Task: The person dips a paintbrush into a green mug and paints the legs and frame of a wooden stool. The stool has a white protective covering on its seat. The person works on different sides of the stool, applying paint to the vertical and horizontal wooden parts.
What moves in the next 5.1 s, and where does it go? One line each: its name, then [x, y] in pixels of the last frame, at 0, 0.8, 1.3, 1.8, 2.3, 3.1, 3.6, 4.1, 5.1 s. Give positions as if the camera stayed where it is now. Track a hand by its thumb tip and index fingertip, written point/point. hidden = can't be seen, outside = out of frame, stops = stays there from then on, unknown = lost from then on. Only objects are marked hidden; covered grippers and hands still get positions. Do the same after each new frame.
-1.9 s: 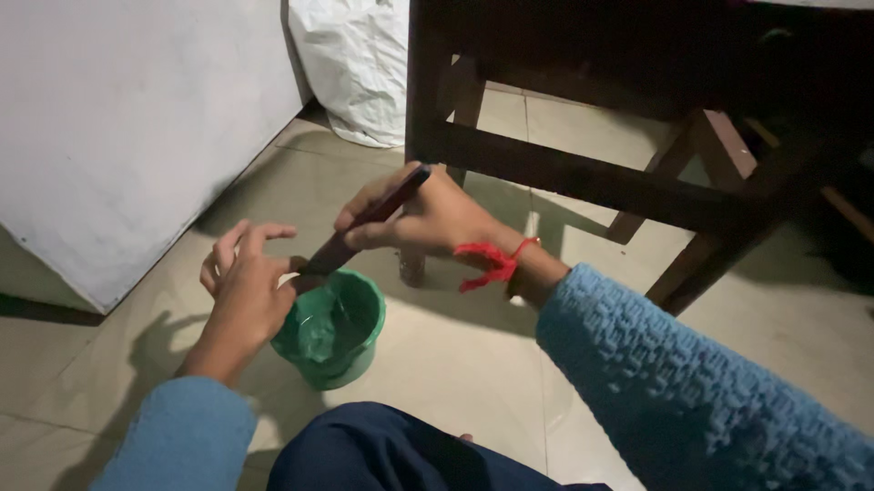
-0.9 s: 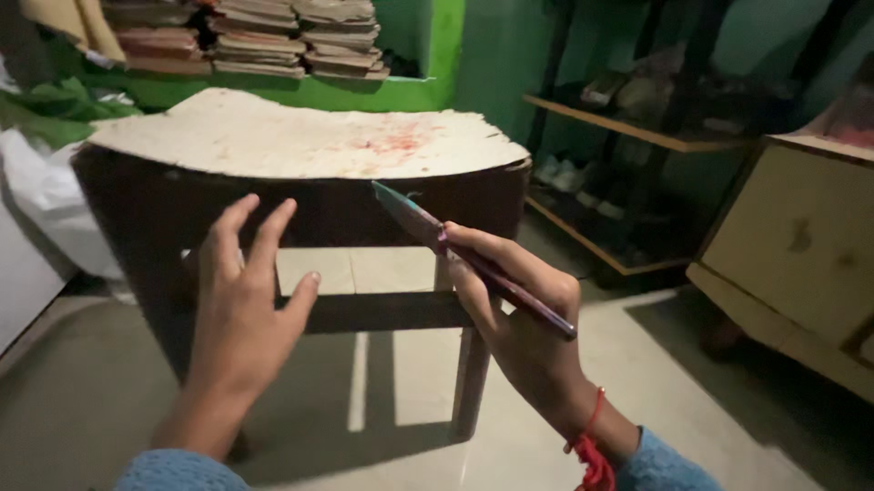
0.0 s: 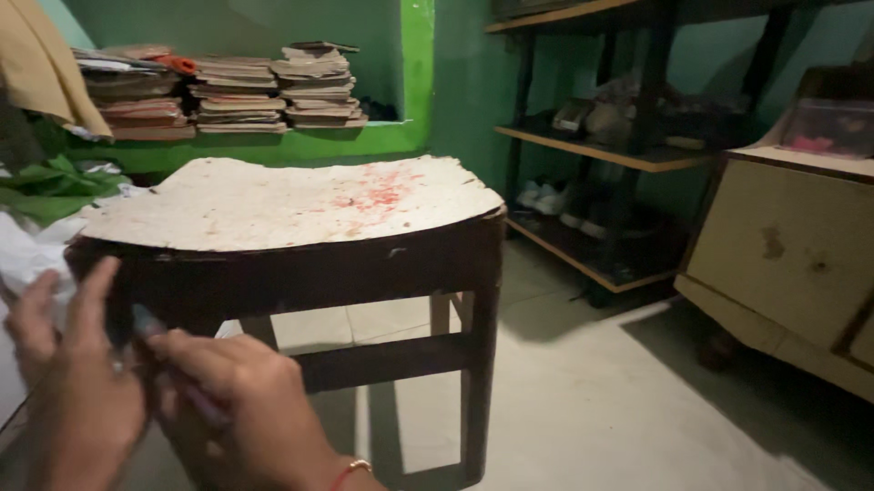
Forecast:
maroon paintbrush with green bristles: [178, 371] [471, 355] [112, 371] [174, 389] [168, 444] [145, 432] [116, 414] [149, 462] [146, 465]
left hand: [137, 352]/[106, 267] [182, 346]/[133, 266] [89, 339]/[62, 300] [44, 366]/[82, 334] [124, 378]/[126, 357] outside/[86, 355] [51, 384]/[98, 359] [18, 405]/[97, 373] [5, 415]/[59, 367]
right hand: [179, 385]/[170, 347] [458, 351]/[462, 321] [96, 400]/[89, 363] [204, 436]/[148, 389] outside/[155, 451] [177, 486]/[113, 437] outside/[93, 416] outside/[128, 481] outside/[118, 467]

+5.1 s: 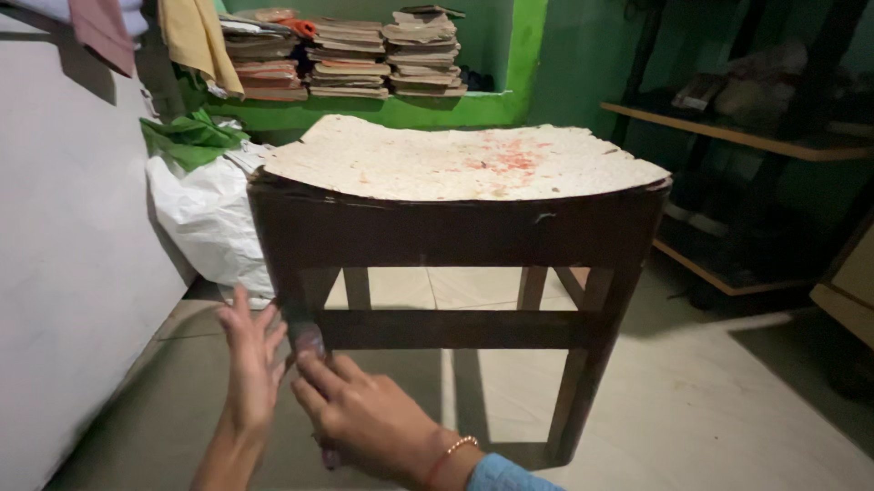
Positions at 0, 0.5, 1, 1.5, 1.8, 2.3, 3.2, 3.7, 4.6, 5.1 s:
maroon paintbrush with green bristles: [315, 379] [334, 414] [330, 392] [380, 454] [339, 403] [333, 431] [334, 411] [370, 467] [348, 461] [413, 469]
left hand: [221, 316]/[240, 286] [251, 380]/[260, 356] [271, 388]/[291, 370] [266, 399]/[286, 402] [260, 405]/[301, 399] [261, 393]/[324, 397] [262, 380]/[309, 386] [274, 381]/[289, 391] [275, 420]/[323, 426] [302, 415]/[314, 441]
right hand: [324, 433]/[296, 376] [338, 438]/[320, 417] [340, 429]/[312, 392] [379, 475]/[364, 456] [336, 443]/[319, 402] [345, 466]/[320, 440] [345, 459]/[318, 414] [368, 487]/[351, 472] outside/[342, 468] [418, 490]/[408, 464]

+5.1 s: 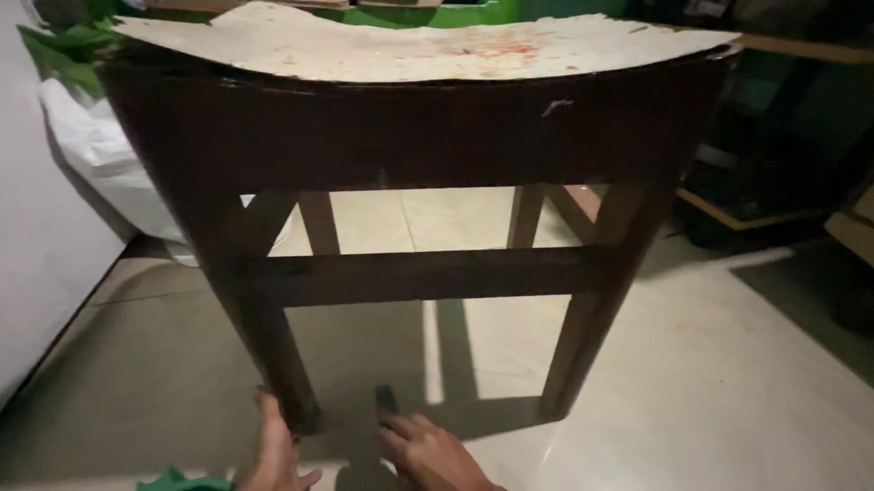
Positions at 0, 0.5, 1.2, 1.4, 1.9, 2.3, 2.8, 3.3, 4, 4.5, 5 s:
maroon paintbrush with green bristles: [395, 439] [417, 456] [348, 405] [357, 387] [545, 370] [403, 364] [601, 333] [472, 320] [417, 358] [409, 391] [279, 384]
left hand: [259, 385]/[281, 411] [313, 421]/[296, 426] [214, 328]/[189, 299] [271, 317]/[226, 273] [341, 328]/[288, 273] [348, 350]/[287, 285] [360, 350]/[281, 286] [349, 351]/[275, 287] [287, 338]/[251, 284] [297, 340]/[252, 284] [123, 317]/[234, 283]
right hand: [402, 462]/[389, 433] [416, 470]/[403, 442] [368, 432]/[353, 391] [367, 417]/[361, 366] [550, 405]/[563, 349] [395, 387]/[408, 334] [612, 333]/[591, 297] [457, 339]/[453, 317] [404, 364]/[420, 359] [398, 392]/[402, 394] [254, 402]/[264, 386]

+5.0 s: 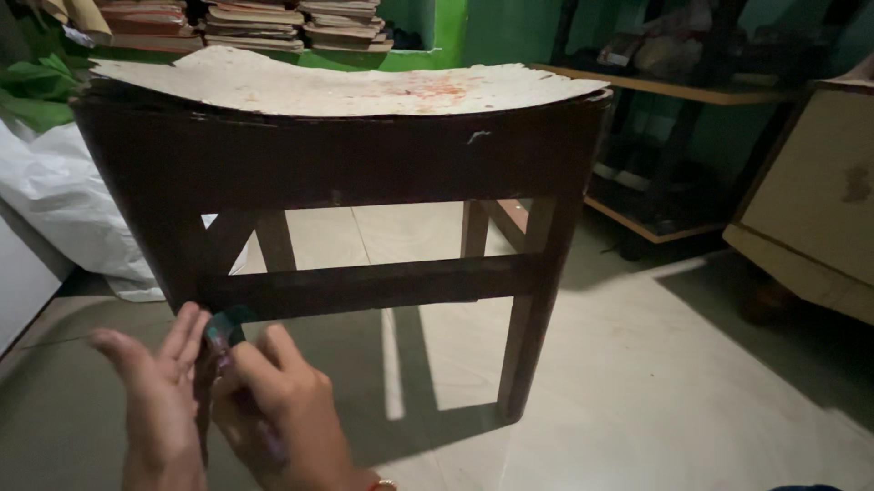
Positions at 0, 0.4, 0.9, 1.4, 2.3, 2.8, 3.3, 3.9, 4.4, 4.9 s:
maroon paintbrush with green bristles: [243, 383] [356, 351] [523, 341] [434, 338] [549, 315] [548, 311] [588, 326] [611, 358] [609, 356] [570, 327]
left hand: [91, 336]/[192, 306] [106, 328]/[181, 315] [129, 327]/[184, 316] [143, 317]/[181, 318] [185, 314]/[185, 321] [193, 319]/[179, 322] [563, 305]/[576, 316] [562, 348]/[574, 343] [357, 346]/[283, 294] [444, 365]/[403, 281]
right hand: [220, 401]/[229, 385] [341, 357]/[357, 351] [506, 330]/[520, 344] [424, 335]/[428, 337] [533, 310]/[543, 315] [533, 301]/[538, 307] [590, 313]/[600, 320] [614, 344]/[629, 349] [611, 342]/[621, 343] [571, 313]/[580, 316]

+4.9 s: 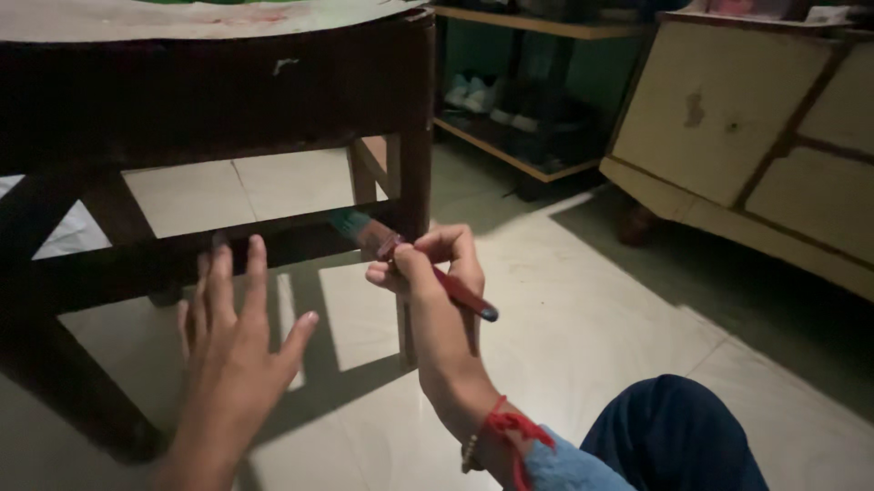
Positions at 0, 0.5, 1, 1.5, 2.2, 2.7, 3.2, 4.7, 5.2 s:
maroon paintbrush with green bristles: [412, 262] [382, 307] [441, 293] [311, 298] [281, 301] [249, 316] [262, 342] [213, 322] [228, 331]
left hand: [311, 320]/[250, 237] [295, 322]/[250, 249] [291, 333]/[256, 248] [283, 333]/[234, 254] [215, 342]/[161, 259] [204, 336]/[159, 260] [121, 372]/[55, 278] [103, 360]/outside [108, 366]/outside
right hand: [412, 247]/[423, 250] [368, 314]/[373, 303] [415, 296]/[426, 295] [295, 303]/[305, 306] [256, 306]/[269, 297] [233, 324]/[239, 314] [251, 342]/[249, 343] [193, 314]/[205, 314] [207, 328]/[224, 330]

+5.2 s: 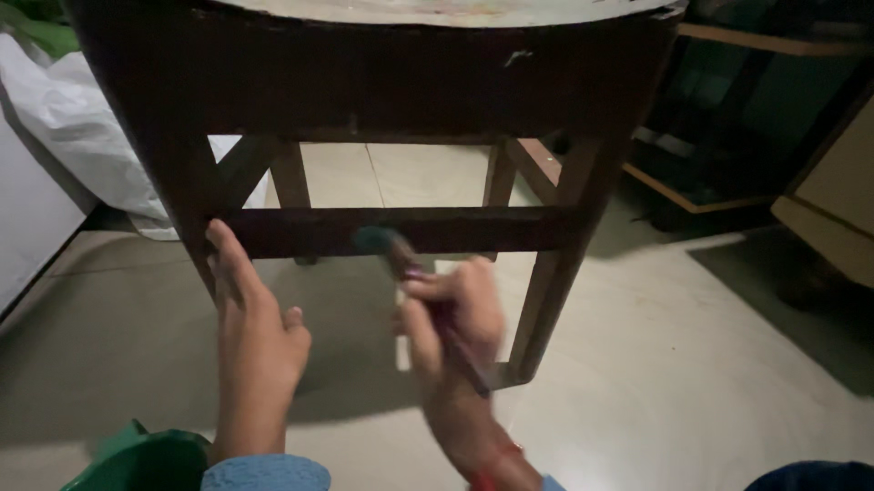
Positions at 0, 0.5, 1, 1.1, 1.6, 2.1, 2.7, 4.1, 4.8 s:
maroon paintbrush with green bristles: [429, 303] [338, 315] [404, 314] [463, 310] [306, 300] [510, 296] [371, 195] [332, 157] [358, 161]
left hand: [293, 310]/[208, 225] [307, 309]/[223, 234] [298, 310]/[225, 227] [294, 314]/[223, 229] [296, 293]/[274, 238] [293, 302]/[243, 214] [307, 287]/[272, 209] [275, 303]/[229, 217] [267, 295]/[252, 212]
right hand: [411, 295]/[426, 300] [322, 313]/[330, 309] [381, 301]/[393, 306] [438, 293]/[448, 307] [291, 304]/[299, 298] [486, 281]/[500, 282] [352, 177]/[364, 175] [313, 162]/[320, 152] [336, 168]/[345, 162]

